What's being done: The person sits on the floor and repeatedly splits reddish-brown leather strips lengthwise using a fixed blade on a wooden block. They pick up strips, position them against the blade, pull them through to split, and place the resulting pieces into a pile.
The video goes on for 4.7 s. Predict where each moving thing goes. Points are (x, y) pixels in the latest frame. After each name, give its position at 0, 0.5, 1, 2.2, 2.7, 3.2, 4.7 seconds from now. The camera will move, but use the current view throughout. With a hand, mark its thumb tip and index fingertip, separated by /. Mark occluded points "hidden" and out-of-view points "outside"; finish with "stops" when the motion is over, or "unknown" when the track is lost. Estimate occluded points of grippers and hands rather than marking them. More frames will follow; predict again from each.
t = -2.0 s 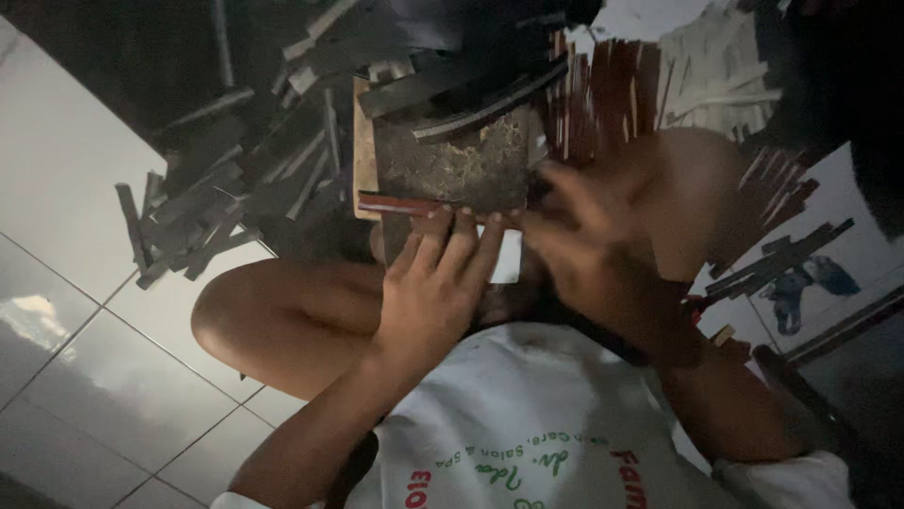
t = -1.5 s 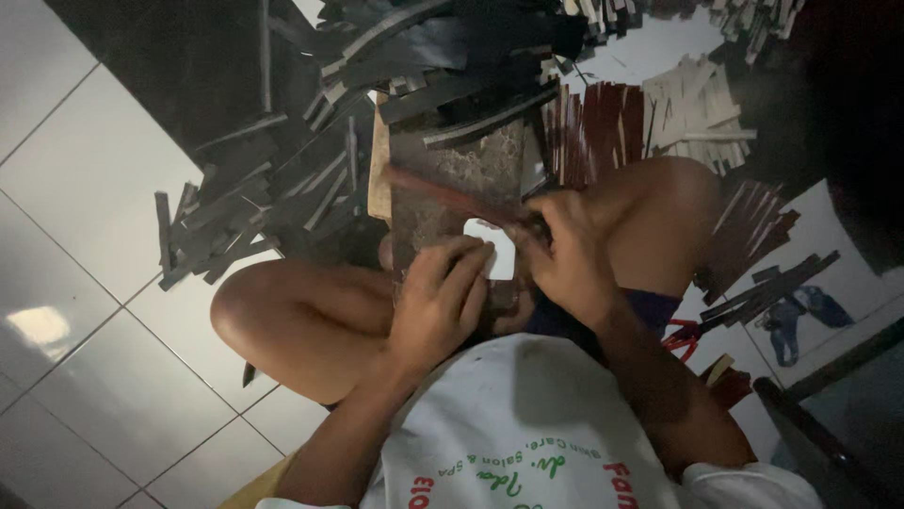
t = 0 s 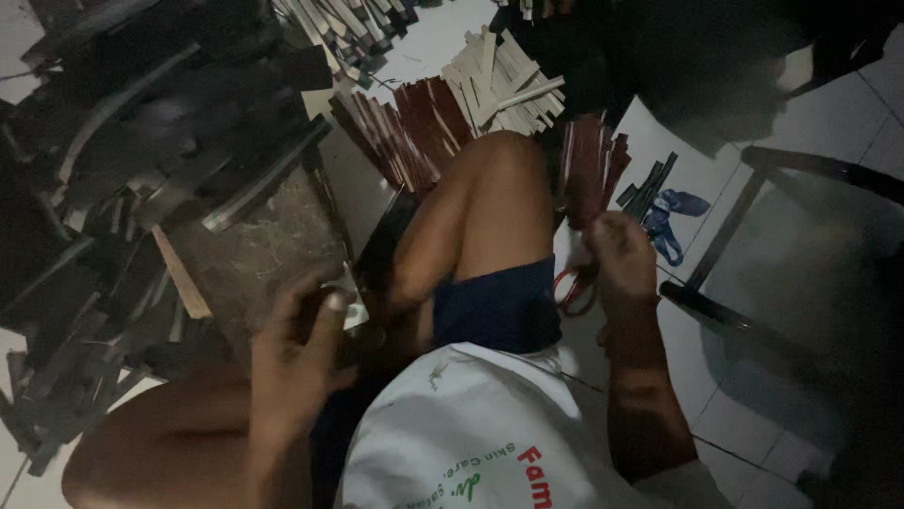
reddish-brown leather strip: hidden hidden hidden hidden hidden (181, 255) (212, 247)
left hand: (339, 300)/(332, 271) (272, 292)/(273, 267) (197, 218)/(144, 188) (182, 231)/(170, 214) (187, 260)/(165, 246) (167, 276)/(145, 255) (190, 276)/(176, 250)
right hand: (595, 227)/(590, 223) (542, 138)/(550, 120) (387, 96)/(396, 76) unknown

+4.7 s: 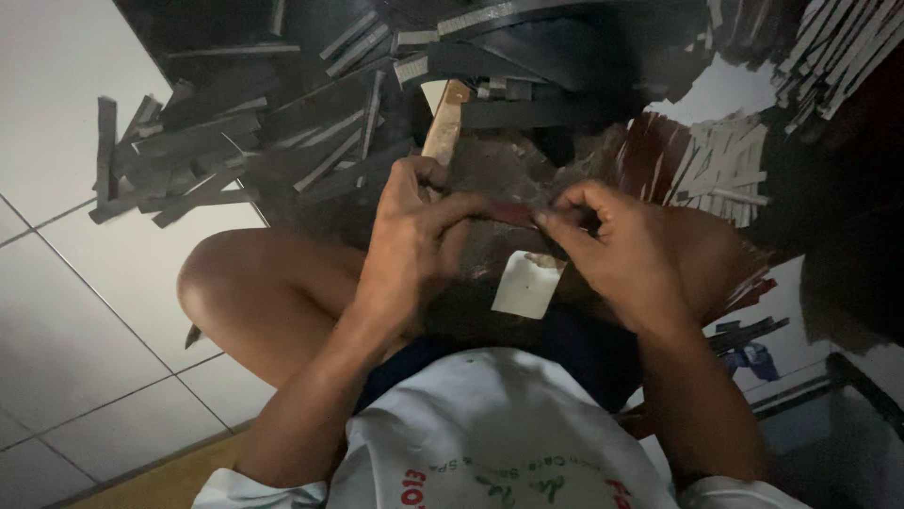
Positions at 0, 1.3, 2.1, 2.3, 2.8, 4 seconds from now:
left hand: (466, 224)/(484, 200) (474, 264)/(487, 212) (475, 264)/(502, 211) (472, 267)/(506, 219) (477, 263)/(503, 215) (523, 286)/(563, 234)
right hand: (543, 221)/(550, 220) (518, 224)/(533, 204) (560, 223)/(571, 221) (559, 221)/(568, 218) (557, 226)/(563, 221) (586, 238)/(586, 228)

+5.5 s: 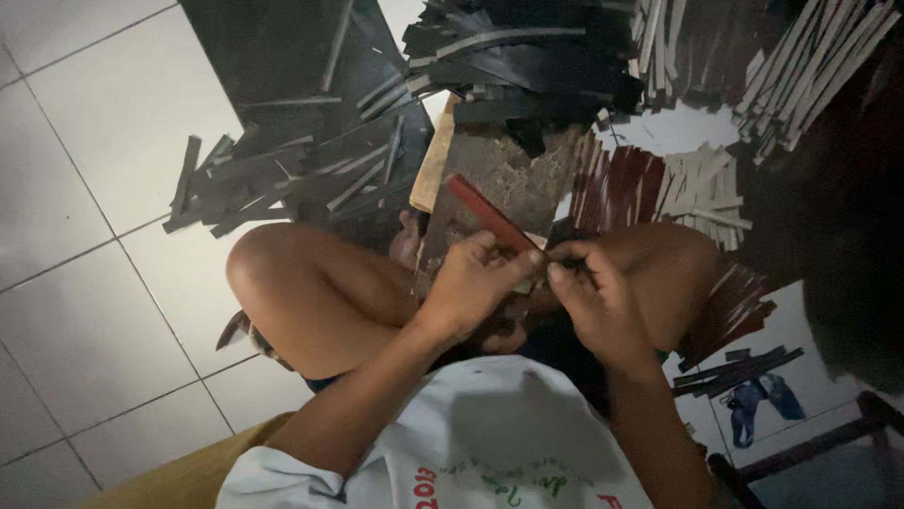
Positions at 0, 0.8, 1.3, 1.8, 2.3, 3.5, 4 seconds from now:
reddish-brown leather strip: (497, 221) (683, 287) (769, 318) hidden hidden hidden hidden
reddish-brown leather strip: hidden hidden hidden hidden (638, 172) (457, 177) (459, 178)
left hand: (533, 255)/(534, 257) (540, 271)/(529, 242) (507, 232)/(510, 226) (482, 158)/(476, 127) (476, 143)/(484, 110) (429, 169)/(428, 156) (438, 170)/(432, 151)
right hand: (554, 271)/(548, 267) (612, 352)/(611, 341) (738, 317)/(759, 320) (569, 149)/(581, 141) (636, 177)/(641, 178) (484, 183)/(487, 181) (481, 182)/(485, 178)

